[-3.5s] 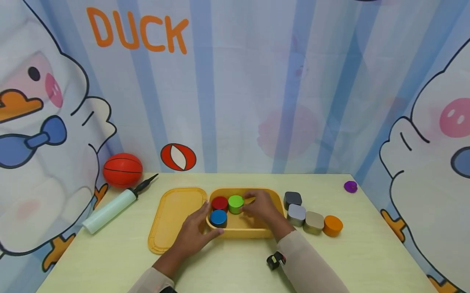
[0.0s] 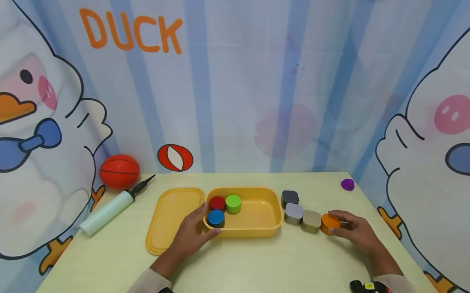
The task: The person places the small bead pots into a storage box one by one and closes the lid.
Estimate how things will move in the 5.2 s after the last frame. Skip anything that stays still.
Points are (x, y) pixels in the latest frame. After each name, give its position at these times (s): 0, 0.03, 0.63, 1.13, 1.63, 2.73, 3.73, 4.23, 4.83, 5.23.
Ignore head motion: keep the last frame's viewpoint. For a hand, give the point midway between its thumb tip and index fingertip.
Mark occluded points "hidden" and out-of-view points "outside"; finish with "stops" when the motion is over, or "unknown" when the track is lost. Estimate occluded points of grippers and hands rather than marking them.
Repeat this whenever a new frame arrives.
orange round bead pot: (330, 224) (330, 224) (330, 224) (330, 224) (330, 218) (320, 202) (292, 193) (275, 193) (257, 199) (249, 204)
right hand: (320, 214) (321, 214) (319, 216) (319, 216) (323, 212) (315, 199) (290, 190) (273, 190) (255, 196) (247, 199)

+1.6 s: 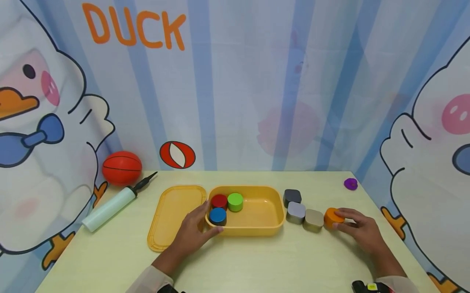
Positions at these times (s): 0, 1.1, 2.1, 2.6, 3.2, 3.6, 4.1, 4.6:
orange round bead pot: (333, 218) (323, 202) (295, 192) (277, 192) (259, 198) (251, 202) (246, 204) (242, 211)
right hand: (325, 212) (317, 199) (292, 189) (276, 189) (257, 195) (249, 198) (244, 201) (240, 206)

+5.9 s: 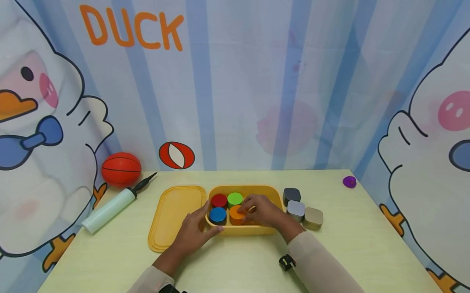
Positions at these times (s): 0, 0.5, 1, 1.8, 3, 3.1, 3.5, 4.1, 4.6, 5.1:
right hand: (240, 211) (240, 209) (243, 203) (268, 190) (304, 201) (305, 203) (309, 206) (307, 213) (307, 213) (310, 210)

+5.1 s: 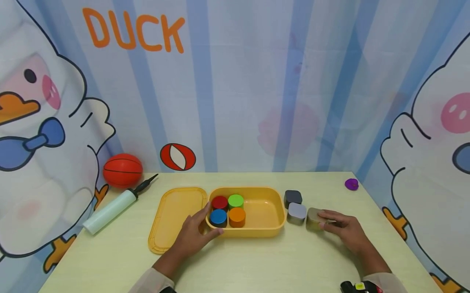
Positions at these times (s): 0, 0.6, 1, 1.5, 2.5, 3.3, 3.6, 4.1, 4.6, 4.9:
beige square bead pot: (316, 219) (318, 213) (319, 208) (312, 204) (288, 193) (265, 193) (259, 196) (255, 199) stops
right hand: (311, 213) (315, 209) (317, 207) (311, 204) (288, 191) (266, 191) (260, 193) (255, 195) stops

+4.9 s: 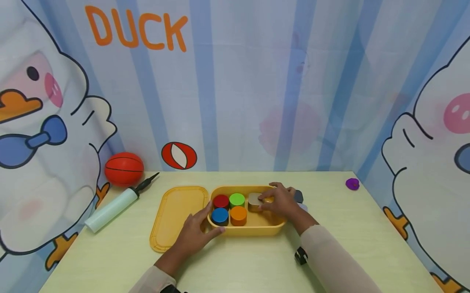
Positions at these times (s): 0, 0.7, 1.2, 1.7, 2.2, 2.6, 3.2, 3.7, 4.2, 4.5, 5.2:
right hand: (256, 198) (255, 197) (255, 196) (260, 193) (273, 189) (286, 191) (298, 199) (297, 206) (296, 207) (296, 208) (300, 202)

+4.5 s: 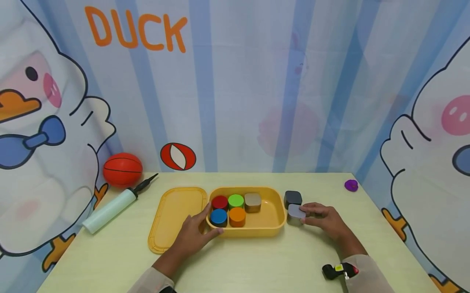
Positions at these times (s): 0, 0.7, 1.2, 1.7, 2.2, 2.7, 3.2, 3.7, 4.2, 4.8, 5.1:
light gray square bead pot: (296, 215) (298, 209) (297, 199) (286, 197) (273, 202) (263, 211) (259, 215) (256, 216) stops
right hand: (295, 209) (299, 203) (297, 195) (286, 193) (274, 199) (265, 205) (261, 209) (258, 213) stops

